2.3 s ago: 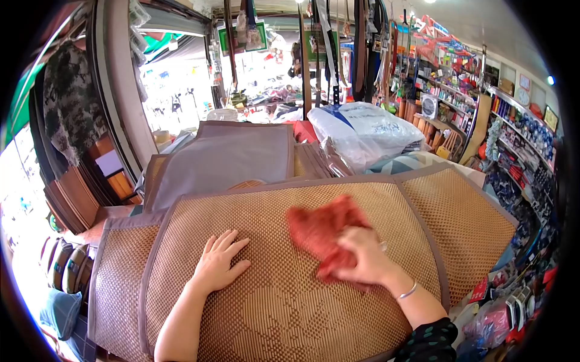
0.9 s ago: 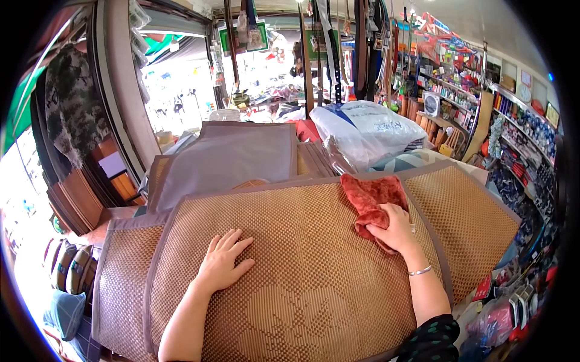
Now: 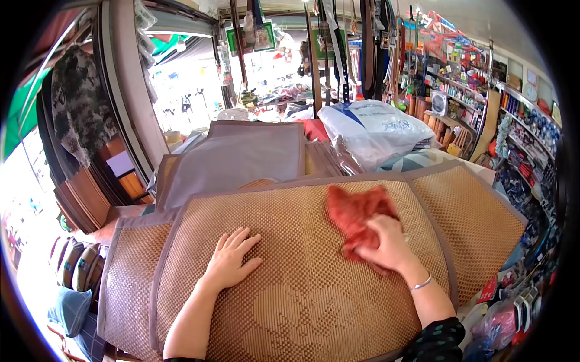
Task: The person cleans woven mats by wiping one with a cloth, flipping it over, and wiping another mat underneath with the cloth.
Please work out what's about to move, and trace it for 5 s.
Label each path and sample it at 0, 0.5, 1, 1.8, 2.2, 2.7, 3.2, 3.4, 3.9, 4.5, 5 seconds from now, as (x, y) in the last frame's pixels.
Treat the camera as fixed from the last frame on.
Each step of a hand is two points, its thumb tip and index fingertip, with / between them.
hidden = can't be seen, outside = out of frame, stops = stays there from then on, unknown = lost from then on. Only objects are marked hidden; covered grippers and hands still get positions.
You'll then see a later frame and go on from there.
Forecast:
red cleaning cloth: (362, 219) (343, 230) (323, 250) (339, 234) (329, 212) (290, 231) (211, 215) (264, 226) (206, 216) (265, 233) (311, 272)
left hand: (260, 262)/(256, 236) (257, 258)/(254, 232) (258, 260)/(255, 234) (317, 284)/(325, 240) (348, 246)/(351, 220) (308, 266)/(313, 248) (237, 224)/(227, 209) (285, 257)/(285, 236) (232, 222)/(222, 209) (276, 266)/(279, 241) (309, 314)/(323, 289)
right hand: (358, 254)/(366, 227) (351, 257)/(354, 231) (334, 290)/(332, 258) (344, 264)/(347, 229) (376, 226)/(378, 217) (372, 229)/(374, 221) (372, 230)/(375, 221) (372, 231)/(375, 222) (373, 231)/(376, 222) (373, 232)/(375, 223) (383, 225)/(389, 208)

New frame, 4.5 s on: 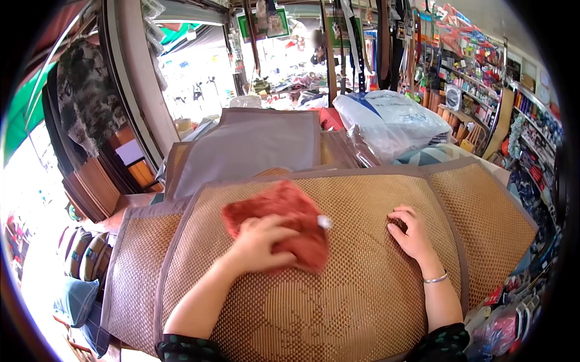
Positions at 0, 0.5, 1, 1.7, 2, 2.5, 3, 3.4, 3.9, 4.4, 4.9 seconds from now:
red cleaning cloth: (279, 225) (326, 269) (241, 212) (239, 224) (280, 250) (242, 222) (318, 283) (232, 223) (301, 265) (283, 247) (232, 219)
left hand: (289, 261)/(293, 235) (321, 312)/(337, 286) (260, 242)/(258, 220) (257, 238)/(254, 210) (306, 299)/(323, 264) (250, 238)/(249, 210) (323, 332)/(349, 300) (257, 239)/(252, 213) (315, 303)/(330, 272) (303, 284)/(312, 252) (259, 236)/(256, 212)
right hand: (389, 228)/(392, 218) (399, 221)/(406, 203) stops

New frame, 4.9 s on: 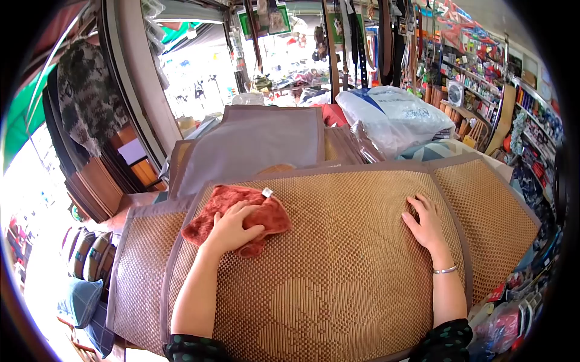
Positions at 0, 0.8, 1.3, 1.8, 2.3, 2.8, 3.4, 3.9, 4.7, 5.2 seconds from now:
red cleaning cloth: (237, 216) (240, 218) (325, 280) (259, 229) (276, 236) (315, 267) (258, 225) (274, 233) (268, 229) (314, 264)
left hand: (265, 233)/(261, 208) (269, 238)/(267, 213) (331, 325)/(354, 296) (286, 257)/(286, 229) (295, 268)/(303, 239) (326, 312)/(346, 282) (284, 255)/(285, 227) (295, 263)/(300, 236) (291, 257)/(295, 231) (326, 309)/(344, 278)

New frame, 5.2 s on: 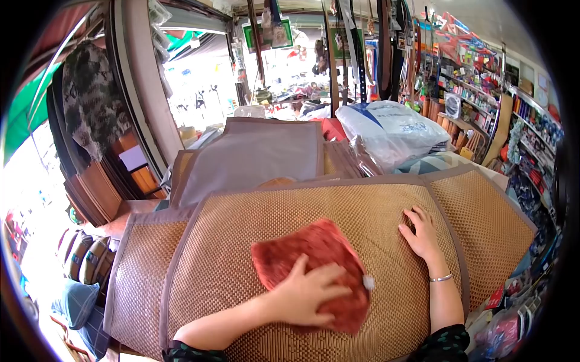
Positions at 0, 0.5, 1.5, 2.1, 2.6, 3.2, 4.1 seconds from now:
red cleaning cloth: (314, 273) (230, 224) (239, 228) (263, 234) (318, 278) (226, 226) (224, 225)
left hand: (326, 316)/(343, 286) (256, 237)/(251, 217) (266, 248)/(263, 225) (287, 262)/(289, 237) (327, 320)/(346, 292) (258, 242)/(254, 224) (256, 240)/(252, 221)

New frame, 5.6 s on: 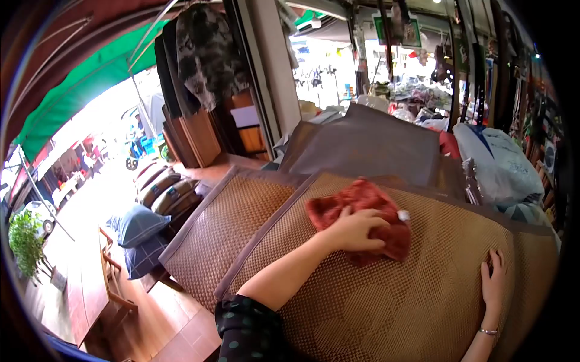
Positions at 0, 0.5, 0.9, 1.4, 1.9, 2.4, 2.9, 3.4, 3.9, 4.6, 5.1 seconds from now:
red cleaning cloth: (361, 219) (392, 259) (332, 201) (381, 236) (392, 259) (328, 197) (391, 268) (353, 218) (338, 205) (377, 240) (401, 294)
left hand: (378, 244)/(385, 223) (389, 299)/(411, 277) (358, 225)/(359, 206) (387, 269)/(401, 251) (391, 299)/(411, 278) (354, 215)/(353, 199) (384, 305)/(407, 287) (373, 248)/(379, 226) (360, 227)/(363, 209) (382, 277)/(399, 257) (376, 338)/(408, 323)

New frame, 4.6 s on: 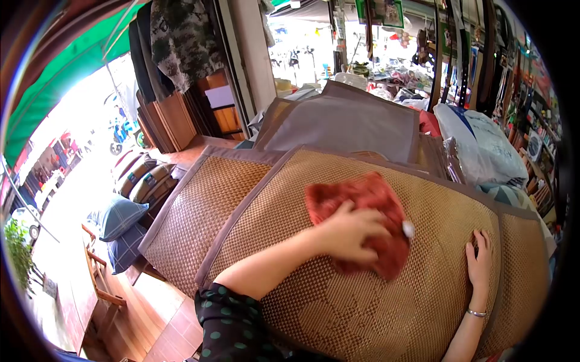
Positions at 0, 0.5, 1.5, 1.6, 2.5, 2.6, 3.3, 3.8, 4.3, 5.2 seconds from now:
red cleaning cloth: (360, 221) (389, 276) (323, 195) (309, 192) (308, 280) (277, 258) (250, 253) (270, 248) (320, 202) (395, 257)
left hand: (367, 260)/(384, 238) (366, 323)/(397, 307) (338, 229)/(347, 207) (325, 225)/(333, 203) (301, 324)/(323, 299) (279, 296)/(290, 267) (273, 303)/(280, 276) (297, 299)/(309, 272) (344, 238)/(348, 209) (388, 298)/(414, 274)

